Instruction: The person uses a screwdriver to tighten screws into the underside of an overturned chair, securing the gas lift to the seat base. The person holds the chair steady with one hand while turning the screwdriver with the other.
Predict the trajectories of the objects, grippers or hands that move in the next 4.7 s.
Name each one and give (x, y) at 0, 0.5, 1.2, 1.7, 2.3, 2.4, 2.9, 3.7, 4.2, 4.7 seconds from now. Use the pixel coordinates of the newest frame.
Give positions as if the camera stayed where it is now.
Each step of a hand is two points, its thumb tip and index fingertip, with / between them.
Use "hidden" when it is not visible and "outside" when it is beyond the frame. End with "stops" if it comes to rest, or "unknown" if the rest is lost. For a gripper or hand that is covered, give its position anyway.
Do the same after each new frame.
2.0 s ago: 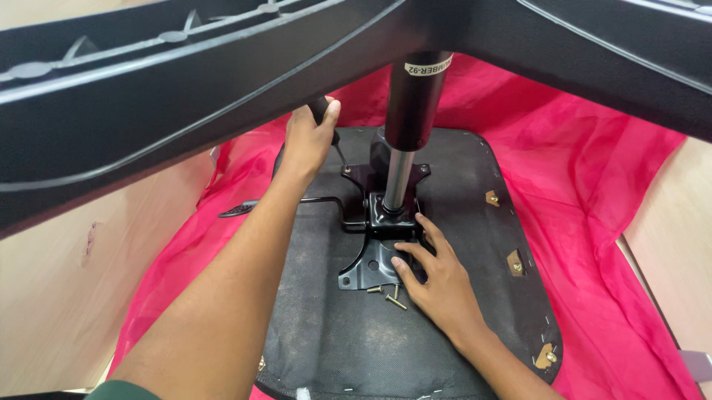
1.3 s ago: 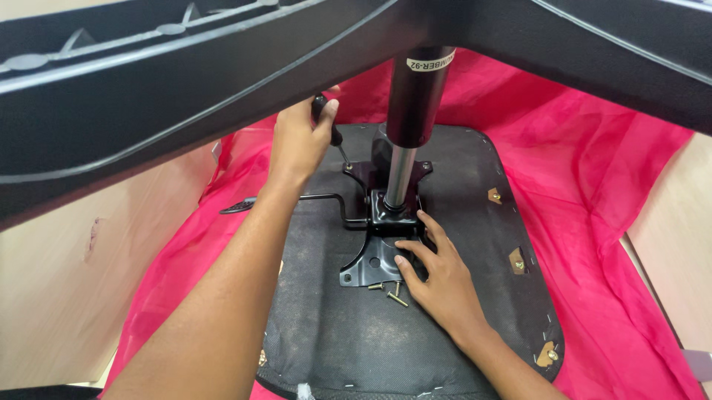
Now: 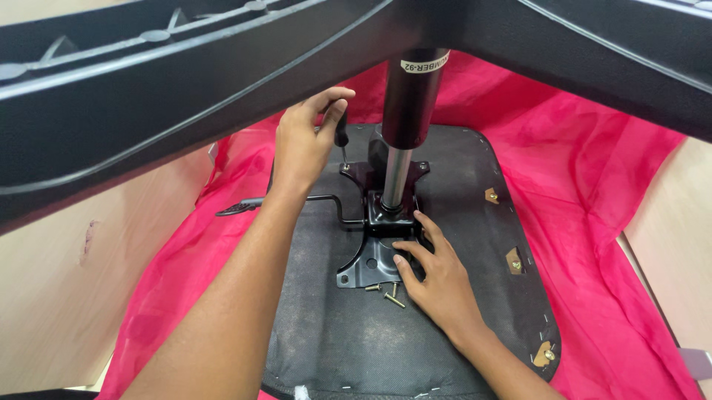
left hand: (345, 102)/(347, 91) (336, 98)/(342, 77) (338, 101)/(338, 81) (332, 101)/(334, 81) (328, 103)/(340, 84) (327, 105)/(337, 86) (349, 103)/(347, 82) (338, 112)/(336, 91) (344, 113)/(340, 94) (347, 119)/(341, 100)

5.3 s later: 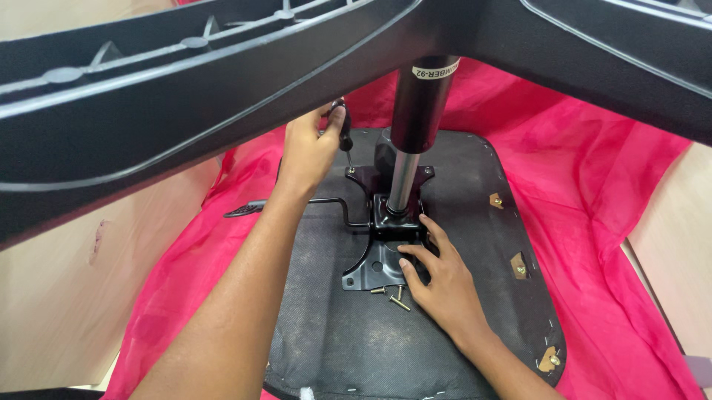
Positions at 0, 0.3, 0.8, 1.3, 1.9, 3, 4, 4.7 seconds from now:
left hand: (343, 106)/(340, 92) (351, 104)/(351, 89) (359, 115)/(355, 98) (354, 113)/(349, 94) (352, 113)/(357, 93) (347, 111)/(353, 89) (360, 117)/(357, 102) (356, 117)/(354, 96)

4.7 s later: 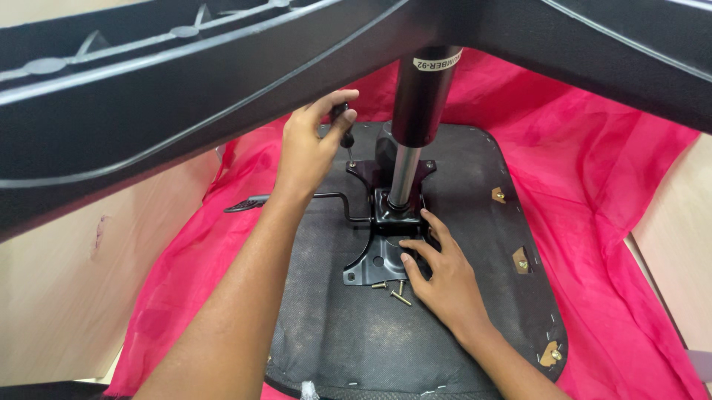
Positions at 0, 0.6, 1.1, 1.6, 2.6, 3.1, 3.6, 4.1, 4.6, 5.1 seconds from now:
left hand: (355, 114)/(353, 92) (362, 108)/(342, 93) (354, 108)/(355, 84) (348, 103)/(354, 80) (340, 110)/(336, 100) (345, 105)/(342, 94) (363, 116)/(356, 96) (327, 106)/(344, 98) (357, 116)/(345, 97) (346, 111)/(336, 104)

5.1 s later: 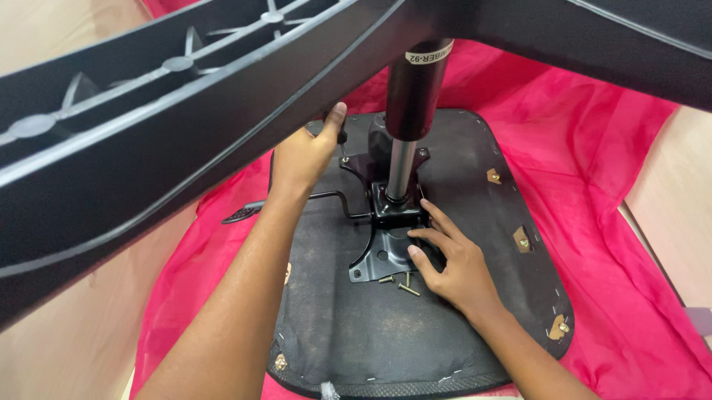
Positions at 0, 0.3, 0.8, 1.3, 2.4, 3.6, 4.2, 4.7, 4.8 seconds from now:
left hand: (342, 109)/(331, 102) (344, 110)/(335, 101) (340, 108)/(343, 86) (351, 110)/(336, 81) (350, 111)/(344, 95) (353, 103)/(328, 93) (346, 101)/(321, 94) stops

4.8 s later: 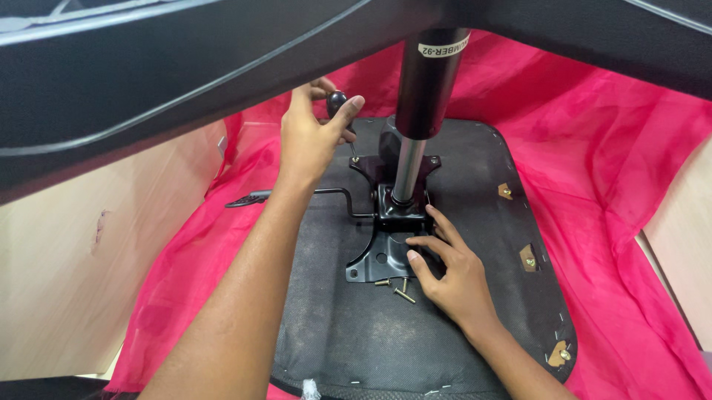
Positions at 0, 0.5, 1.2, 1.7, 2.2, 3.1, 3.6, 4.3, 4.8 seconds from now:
left hand: (356, 99)/(330, 91) (351, 105)/(343, 78) (353, 104)/(329, 93) (352, 98)/(341, 84) (348, 91)/(346, 81) (349, 95)/(342, 79) (354, 103)/(334, 87) (355, 95)/(338, 82) (357, 100)/(331, 96)

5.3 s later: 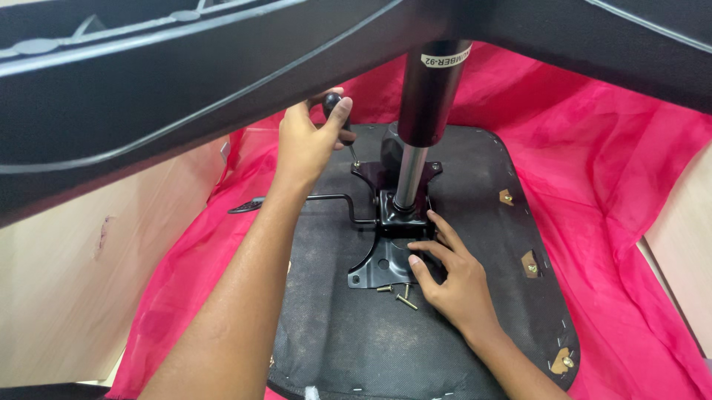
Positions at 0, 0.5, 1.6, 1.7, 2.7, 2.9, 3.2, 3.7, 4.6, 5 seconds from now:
left hand: (346, 101)/(333, 90) (342, 91)/(341, 82) (340, 97)/(356, 87) (338, 94)/(355, 88) (343, 89)/(342, 84) (359, 102)/(341, 98) (347, 92)/(352, 80) (347, 94)/(351, 79) (357, 97)/(340, 85) (355, 96)/(356, 75)

